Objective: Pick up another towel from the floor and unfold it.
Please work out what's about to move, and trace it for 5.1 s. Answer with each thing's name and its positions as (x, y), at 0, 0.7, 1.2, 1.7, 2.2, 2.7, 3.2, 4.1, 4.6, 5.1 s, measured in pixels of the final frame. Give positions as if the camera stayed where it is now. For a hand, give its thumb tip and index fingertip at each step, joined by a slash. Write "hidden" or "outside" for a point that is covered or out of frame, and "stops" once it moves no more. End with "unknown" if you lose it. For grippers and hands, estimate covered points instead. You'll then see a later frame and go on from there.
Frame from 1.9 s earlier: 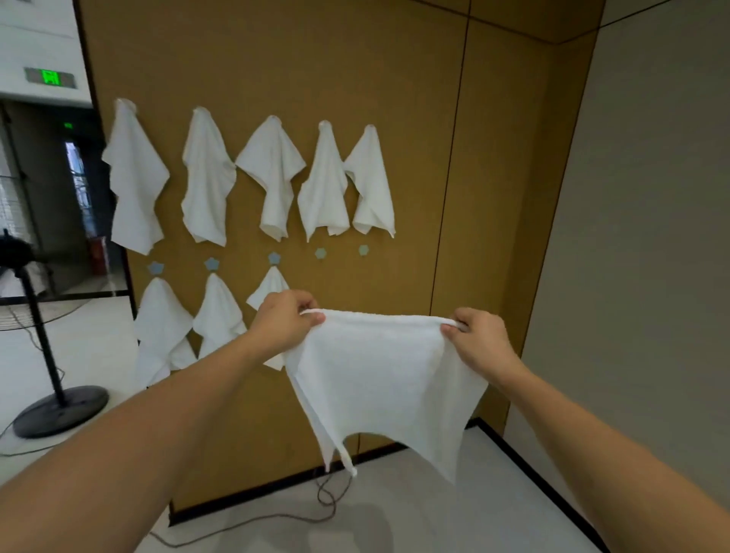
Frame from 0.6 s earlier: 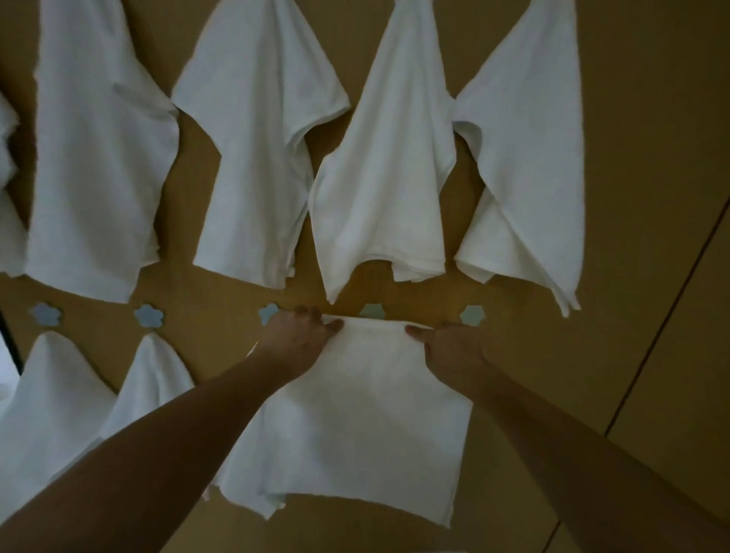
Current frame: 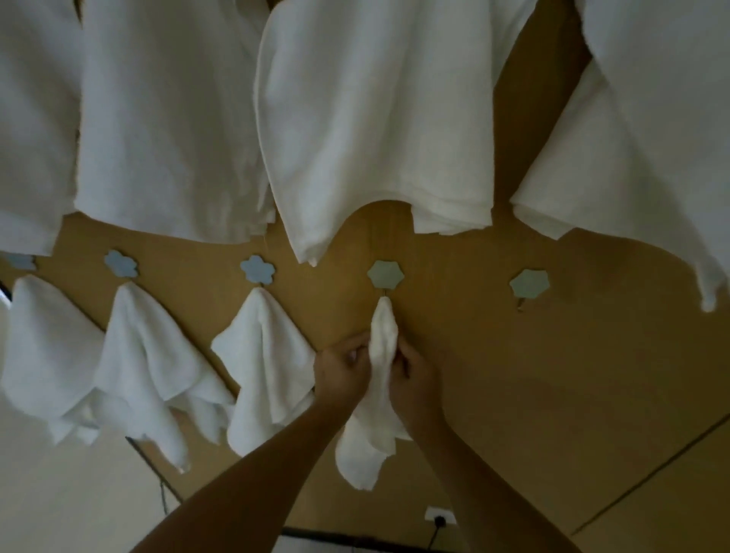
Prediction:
white towel: (376, 399) (357, 359) (357, 359) hidden hidden hidden hidden hidden hidden hidden
left hand: (363, 344)/(376, 334) (297, 534)/(286, 488) unknown
right hand: (396, 352)/(386, 344) (361, 521)/(356, 486) outside unknown

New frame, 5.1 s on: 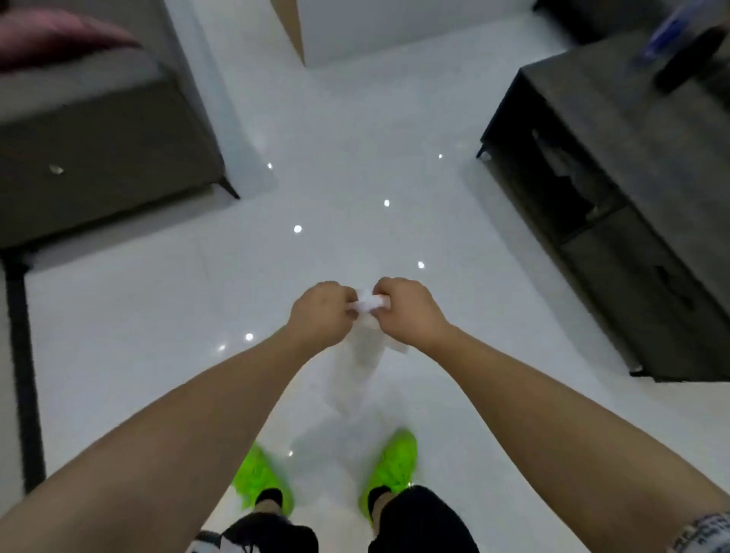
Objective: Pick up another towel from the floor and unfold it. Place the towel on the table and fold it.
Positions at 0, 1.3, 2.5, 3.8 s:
white towel: (363, 342) outside outside outside
left hand: (353, 310)/(355, 314) outside outside outside
right hand: (377, 309)/(376, 306) outside outside outside

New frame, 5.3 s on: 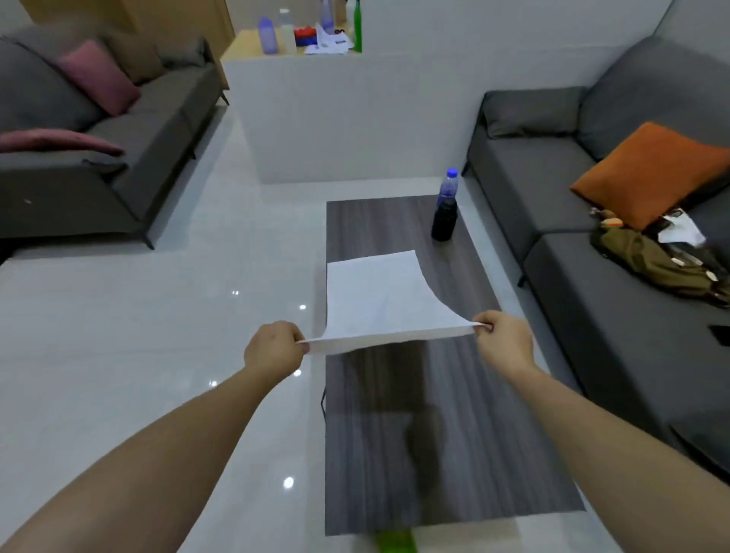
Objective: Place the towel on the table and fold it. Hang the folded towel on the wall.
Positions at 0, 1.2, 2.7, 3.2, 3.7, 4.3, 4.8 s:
white towel: (379, 306) (392, 371) (337, 333) outside hidden hidden hidden
left hand: (302, 342)/(302, 346) (332, 332)/(322, 323) (308, 324)/(315, 310) outside unknown
right hand: (482, 330)/(470, 326) (455, 325)/(460, 321) (356, 316)/(355, 309) outside unknown

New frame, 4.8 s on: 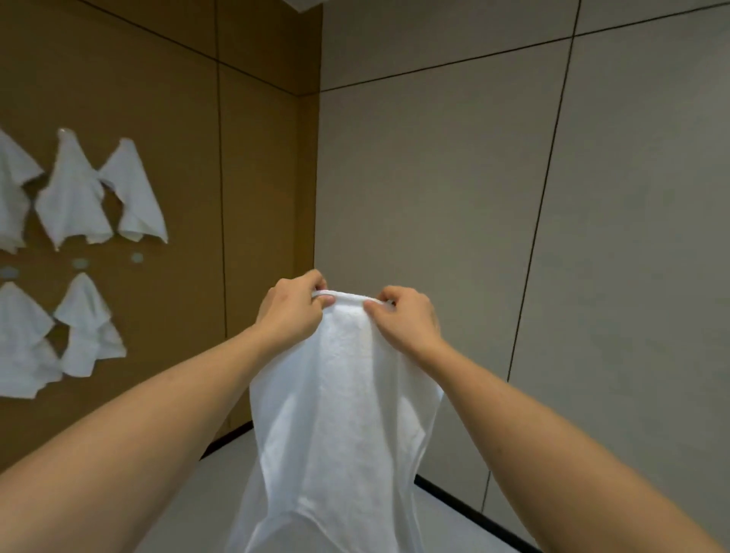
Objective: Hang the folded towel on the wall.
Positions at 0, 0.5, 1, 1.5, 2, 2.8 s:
white towel: (342, 422) (250, 342) (208, 306) (170, 302) (150, 283) (154, 296)
left hand: (331, 292)/(323, 295) (231, 284)/(224, 286) (186, 267)/(182, 273) (152, 269)/(148, 271) (132, 258)/(130, 257) (142, 284)/(144, 285)
right hand: (368, 300)/(377, 310) (252, 283)/(257, 290) (207, 269)/(210, 274) (165, 269)/(177, 270) (144, 259)/(152, 260) (147, 279)/(149, 280)

